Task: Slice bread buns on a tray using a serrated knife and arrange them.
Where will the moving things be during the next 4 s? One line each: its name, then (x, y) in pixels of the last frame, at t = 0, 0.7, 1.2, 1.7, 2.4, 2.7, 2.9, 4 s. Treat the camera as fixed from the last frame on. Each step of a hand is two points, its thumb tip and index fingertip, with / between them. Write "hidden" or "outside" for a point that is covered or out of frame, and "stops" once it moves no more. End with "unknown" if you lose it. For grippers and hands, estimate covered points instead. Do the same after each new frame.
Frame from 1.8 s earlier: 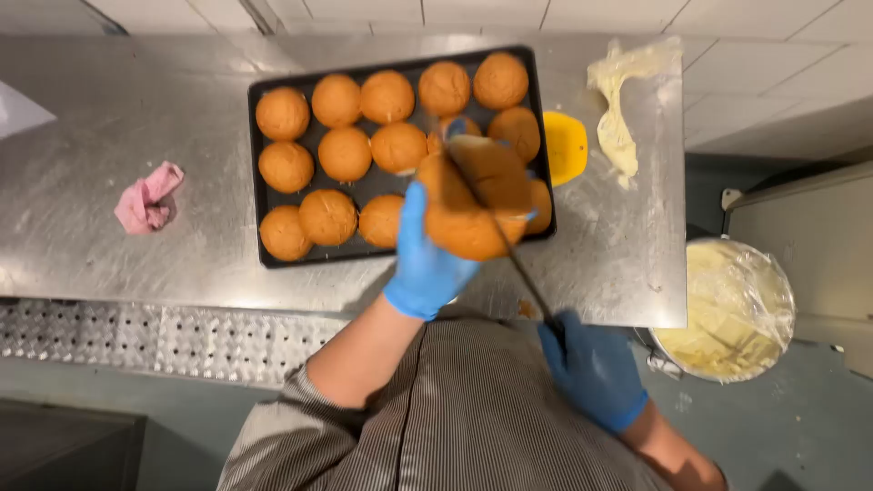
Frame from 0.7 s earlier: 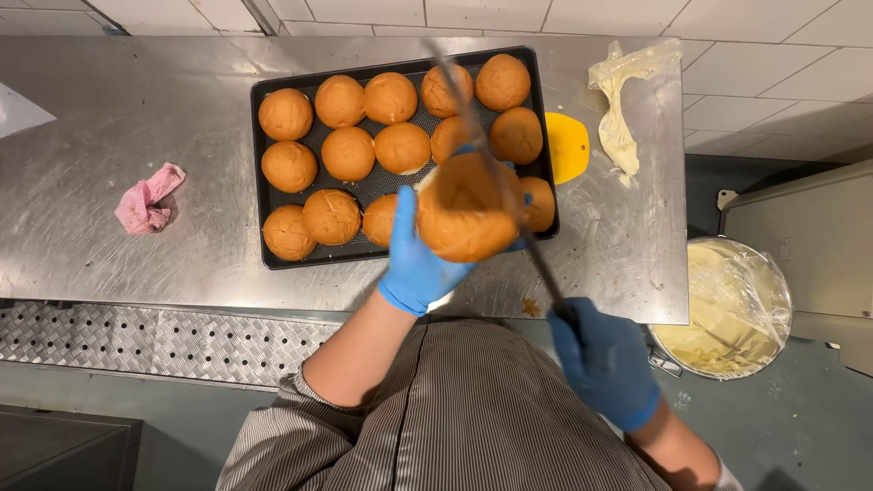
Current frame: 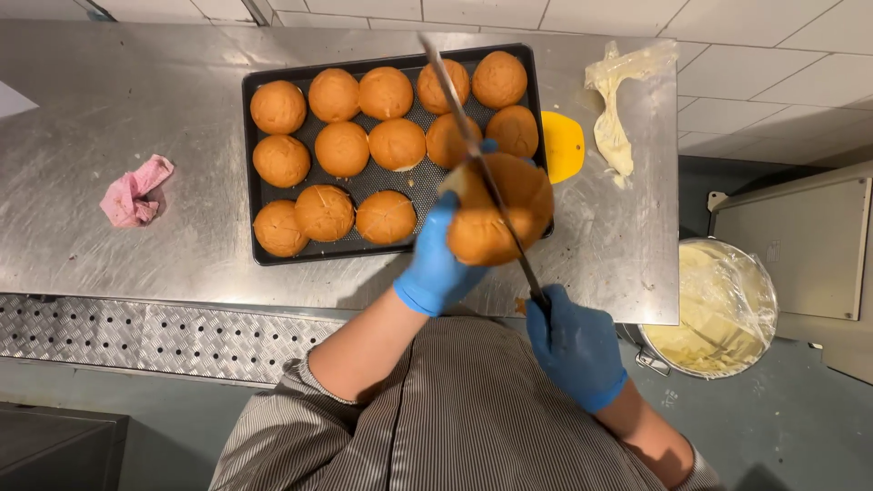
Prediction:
long serrated knife: (488, 180) (473, 206) (490, 180) (592, 157) (544, 139) (417, 187) (433, 201) (454, 212)
round bread bun: (498, 209) (475, 200) (452, 189) (427, 224) stops
round bread bun: (532, 205) (532, 205) (532, 205) (532, 206) (436, 197) (425, 217) (428, 224) (482, 260)
left hand: (452, 195)/(489, 164) (421, 194)/(463, 165) (423, 189)/(424, 175) (521, 255)/(515, 188) (380, 211)/(426, 154) (370, 224)/(428, 174) (380, 233)/(433, 179) (424, 260)/(471, 234)
right hand: (529, 304)/(538, 299) (514, 298)/(522, 294) (538, 269)/(542, 278) (557, 220)/(554, 216) (526, 238)/(509, 234) (491, 304)/(501, 295) (501, 311)/(513, 304) (518, 322)/(532, 318)

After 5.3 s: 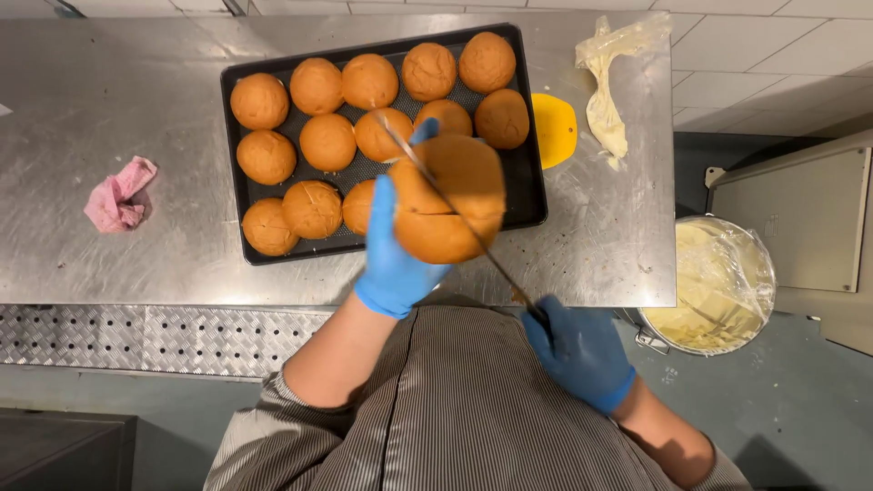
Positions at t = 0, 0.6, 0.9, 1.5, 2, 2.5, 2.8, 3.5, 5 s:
long serrated knife: (464, 222) (457, 232) (496, 159) (488, 156) (490, 185) (578, 196) (614, 173) (471, 63) (442, 180)
round bread bun: (447, 199) (456, 226) (465, 214) (490, 208) (450, 197) (485, 186) (476, 208) stops
round bread bun: (266, 157) (266, 157) (266, 157) (266, 157) (266, 157) (266, 157) (266, 157) (318, 145) (439, 198)
left hand: (384, 172)/(438, 133) (399, 196)/(461, 179) (409, 189)/(467, 161) (448, 189)/(491, 166) (420, 167)/(468, 133) (477, 171)/(477, 159) (452, 168)/(445, 139) (343, 158)/(297, 123) (379, 207)/(431, 141)
right hand: (525, 317)/(539, 312) (541, 312)/(555, 304) (546, 315)/(548, 306) (528, 298)/(536, 293) (529, 299)/(535, 289) (570, 299)/(570, 304) (597, 278)/(595, 293) (479, 168)/(479, 178) (525, 290)/(533, 282)

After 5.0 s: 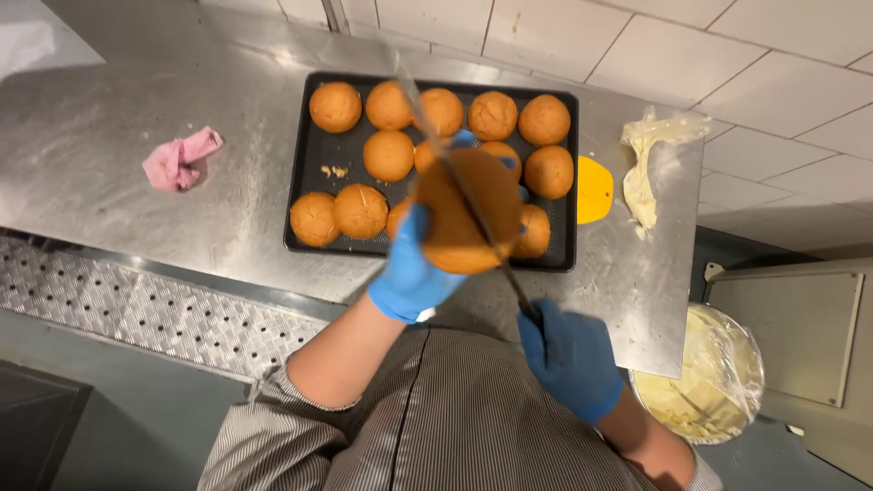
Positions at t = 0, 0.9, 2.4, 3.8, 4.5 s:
long serrated knife: (467, 202) (482, 237) (494, 226) (507, 211) (472, 173)
round bread bun: (469, 211) (471, 227) (501, 236) (502, 209) (346, 151)
left hand: (415, 206)/(471, 162) (394, 205)/(468, 192) (416, 221)/(495, 201) (453, 199)/(496, 185) (333, 162)/(329, 149)
right hand: (523, 321)/(531, 315) (543, 342)/(549, 337) (535, 335)/(544, 331) (532, 332)/(539, 327) (500, 267)/(505, 268)

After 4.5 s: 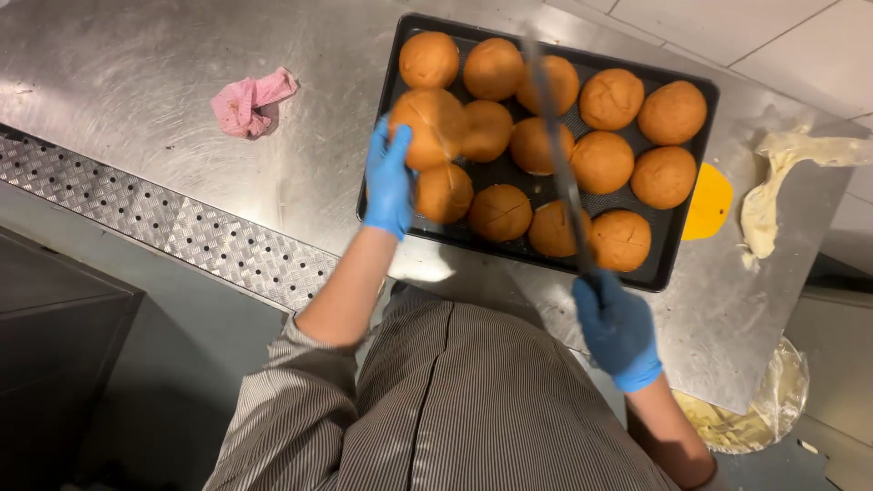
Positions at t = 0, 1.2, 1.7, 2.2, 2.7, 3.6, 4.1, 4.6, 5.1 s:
long serrated knife: (563, 170) (745, 234) (623, 215) (588, 257) (592, 254) (593, 272) (601, 274) (646, 235) (615, 207)
round bread bun: (427, 128) (416, 159) stops
round bread bun: (486, 130) (673, 287) (607, 252) (625, 277) (629, 281) (605, 270) (620, 279) (618, 278) (617, 260)
left hand: (403, 129)/(398, 111) (626, 316)/(630, 202) (533, 231)/(592, 217) (560, 265)/(617, 221) (537, 248)/(612, 227) (556, 240)/(609, 228) (541, 231)/(613, 221) (564, 245)/(625, 234) (567, 235)/(617, 226)
right hand: (575, 284)/(580, 284) (684, 286)/(651, 268) (634, 373)/(637, 364) (605, 388)/(615, 382) (627, 399)/(620, 404) (614, 405)/(622, 402) (626, 397)/(638, 394) (645, 410)/(648, 398) (610, 370)/(618, 370)

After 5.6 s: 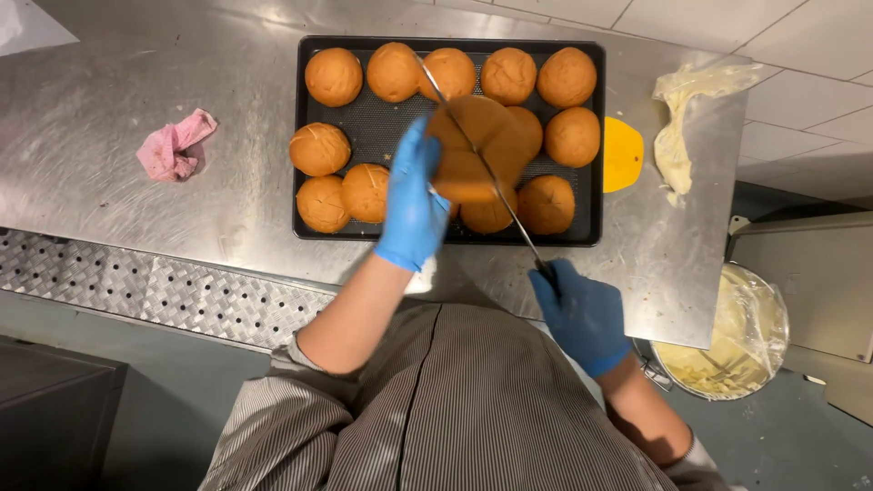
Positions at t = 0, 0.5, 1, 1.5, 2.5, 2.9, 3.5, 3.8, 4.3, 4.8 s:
long serrated knife: (487, 170) (616, 158) (593, 202) (557, 163) (537, 219) (582, 208) (533, 241) (530, 205) (593, 255) (576, 177)
round bread bun: (475, 150) (384, 151) stops
round bread bun: (458, 152) (458, 152) (485, 127) (582, 232) (575, 245) (550, 228) (552, 226) (564, 225) (544, 220) (575, 232)
left hand: (427, 146)/(433, 119) (465, 171)/(444, 122) (443, 126)/(489, 121) (513, 206)/(557, 181) (466, 210)/(540, 199) (467, 188)/(533, 181) (481, 194)/(537, 184) (478, 193)/(540, 180) (456, 193)/(526, 181) (504, 194)/(552, 174)
right hand: (533, 276)/(547, 275) (599, 277)/(598, 284) (589, 309)/(587, 302) (575, 312)/(577, 310) (588, 349)/(586, 343) (613, 360)/(619, 358) (571, 359)/(584, 359) (566, 328)/(577, 331) (623, 373)/(621, 361) (584, 335)/(588, 331)

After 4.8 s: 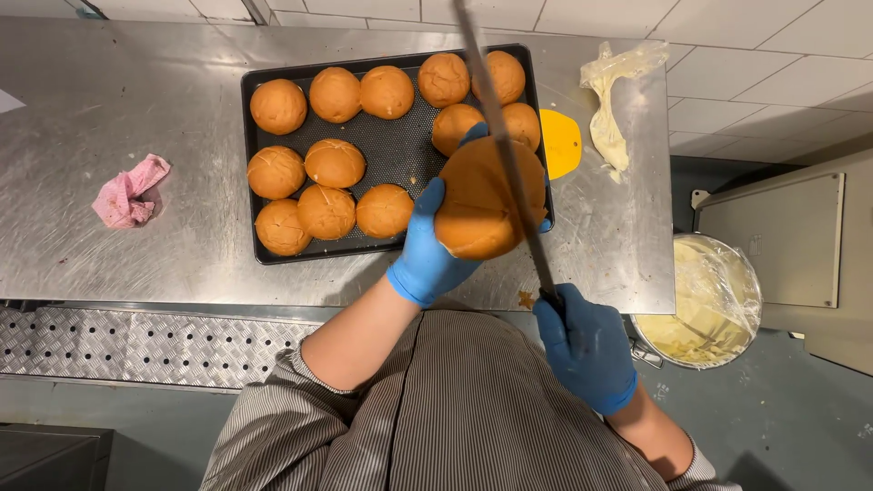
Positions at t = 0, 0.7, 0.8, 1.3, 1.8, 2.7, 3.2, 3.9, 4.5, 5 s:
long serrated knife: (507, 157) (498, 224) (509, 227) (502, 201) (533, 210) (632, 197) (623, 129) (542, 208) (543, 156) (570, 183)
round bread bun: (490, 198) (480, 159) (500, 177) (506, 161) (416, 161) (427, 155) stops
round bread bun: (456, 128) (456, 128) (456, 128) (456, 128) (456, 128) (552, 235) (553, 191) (547, 186) (547, 204) (541, 203)
left hand: (440, 181)/(485, 157) (427, 147)/(482, 129) (447, 180)/(485, 169) (438, 153)/(487, 142) (395, 146)/(398, 138) (524, 266)/(568, 189) (518, 171)/(560, 149) (499, 176)/(557, 148) (489, 184)/(553, 183) (483, 190)/(544, 169)
right hand: (539, 304)/(543, 300) (532, 332)/(537, 325) (533, 334)/(538, 325) (531, 296)/(540, 296) (559, 302)/(554, 322) (593, 253)/(578, 250) (601, 295)/(597, 289) (553, 320)/(563, 313) (559, 294)/(567, 294) (591, 345)/(597, 338)

